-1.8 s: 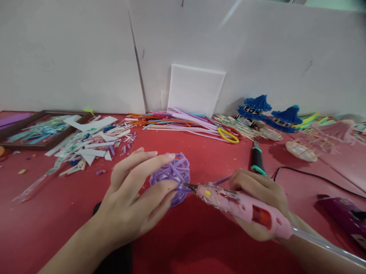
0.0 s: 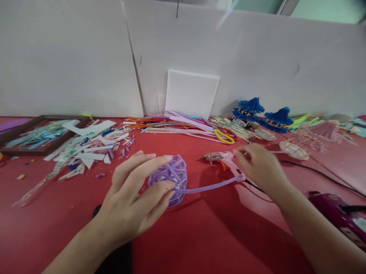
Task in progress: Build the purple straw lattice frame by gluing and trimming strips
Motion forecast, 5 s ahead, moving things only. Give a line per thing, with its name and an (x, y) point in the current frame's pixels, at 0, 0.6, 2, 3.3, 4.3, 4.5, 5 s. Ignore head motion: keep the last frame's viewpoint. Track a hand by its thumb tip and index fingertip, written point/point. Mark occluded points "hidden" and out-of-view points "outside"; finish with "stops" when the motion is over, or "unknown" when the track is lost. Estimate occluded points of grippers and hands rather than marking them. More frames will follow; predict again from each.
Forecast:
left hand: (166, 184)/(172, 187) (165, 186)/(172, 188) (162, 186)/(170, 185) (167, 190)/(172, 188) (165, 191)/(170, 187) (158, 187)/(169, 182) (125, 157)/(135, 162)
right hand: (235, 150)/(237, 157) (207, 193)/(193, 197) (189, 174)/(181, 176) (184, 192)/(184, 198) (184, 195)/(179, 194) (182, 193)/(181, 195) (183, 192)/(178, 191)

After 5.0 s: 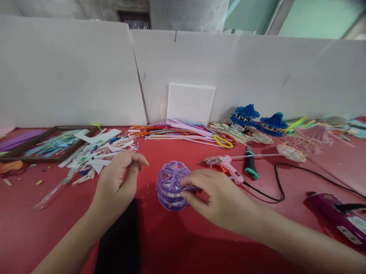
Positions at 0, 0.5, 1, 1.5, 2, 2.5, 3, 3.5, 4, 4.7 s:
purple straw lattice frame: (173, 186) (173, 186) (173, 186) (171, 188) (170, 188) (162, 189) (163, 184) (167, 187) stops
left hand: (134, 161)/(143, 165) (121, 153)/(126, 150) (121, 154)/(109, 141) (125, 156)/(122, 156) (149, 171)/(155, 165) (160, 178)/(172, 163) (171, 203)/(153, 155) (159, 189)/(162, 175) (164, 192)/(168, 187) (163, 189)/(168, 186)
right hand: (185, 191)/(181, 191) (185, 192)/(181, 191) (184, 191)/(181, 190) (184, 191)/(181, 191) (182, 193)/(178, 192) (183, 192)/(176, 190) (180, 187)/(176, 184) (181, 189)/(178, 189) stops

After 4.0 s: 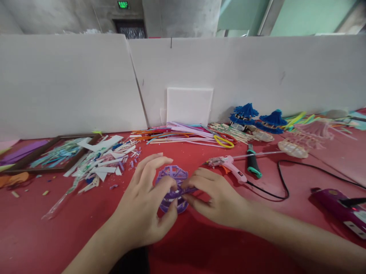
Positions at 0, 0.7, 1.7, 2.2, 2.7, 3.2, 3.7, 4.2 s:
pink hot glue gun: (227, 164) (227, 164) (226, 164) (236, 154) (251, 170) (230, 192) (224, 193) (226, 190)
right hand: (185, 194)/(183, 194) (185, 195)/(182, 193) (236, 170)/(240, 172) (231, 164)/(229, 163) (234, 173)/(230, 176) (226, 190)/(226, 191) (222, 192)/(227, 194) (225, 190)/(231, 192)

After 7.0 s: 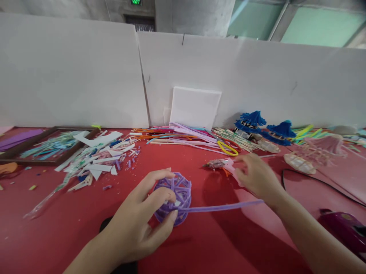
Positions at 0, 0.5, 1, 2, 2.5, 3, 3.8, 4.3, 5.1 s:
left hand: (166, 206)/(173, 205) (166, 205)/(174, 203) (166, 206)/(175, 204) (133, 244)/(135, 214) (134, 224)/(133, 206) (119, 193)/(121, 174) (156, 182)/(160, 173) (157, 183)/(162, 174) (160, 183)/(164, 173)
right hand: (239, 167)/(237, 166) (210, 207)/(199, 219) (203, 192)/(193, 200) (200, 192)/(198, 198) (201, 193)/(200, 202) (201, 192)/(199, 202) (199, 193)/(198, 202) (197, 194)/(197, 204) (199, 195)/(201, 207)

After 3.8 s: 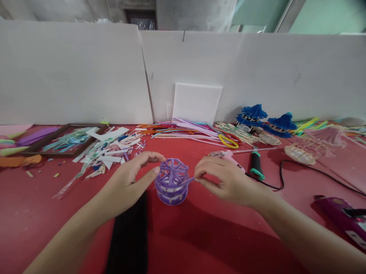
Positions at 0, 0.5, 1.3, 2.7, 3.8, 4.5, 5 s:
purple straw lattice frame: (172, 181) (172, 182) (172, 181) (173, 179) (175, 184) (177, 189) (178, 185)
left hand: (161, 166)/(164, 161) (162, 167)/(166, 161) (164, 167)/(167, 160) (145, 203)/(143, 186) (179, 195)/(171, 163) (173, 211)/(170, 167) (166, 192)/(173, 181)
right hand: (198, 176)/(197, 183) (197, 177)/(196, 184) (198, 177)/(199, 186) (198, 177)/(199, 186) (196, 183)/(198, 187) (194, 190)/(192, 192) (191, 190)/(188, 195)

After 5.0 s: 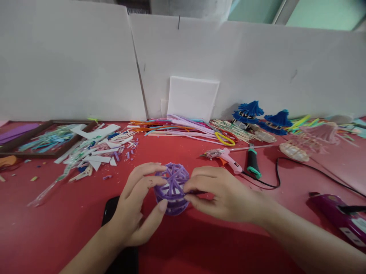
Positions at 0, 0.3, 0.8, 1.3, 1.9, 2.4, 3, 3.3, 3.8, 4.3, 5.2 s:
left hand: (159, 197)/(167, 185) (160, 196)/(167, 190) (164, 196)/(168, 191) (169, 197)/(176, 193) (169, 196)/(175, 194) (168, 196)/(174, 195) (168, 198)/(174, 193) (168, 199)/(174, 192) (168, 198)/(173, 194) stops
right hand: (187, 195)/(183, 200) (187, 195)/(183, 198) (187, 196)/(184, 198) (184, 199)/(180, 201) (188, 201)/(182, 199) (185, 198)/(182, 200) (182, 198)/(181, 202) (183, 198)/(181, 202) (183, 199)/(182, 201) (184, 200)/(181, 202) (209, 169)/(206, 176)

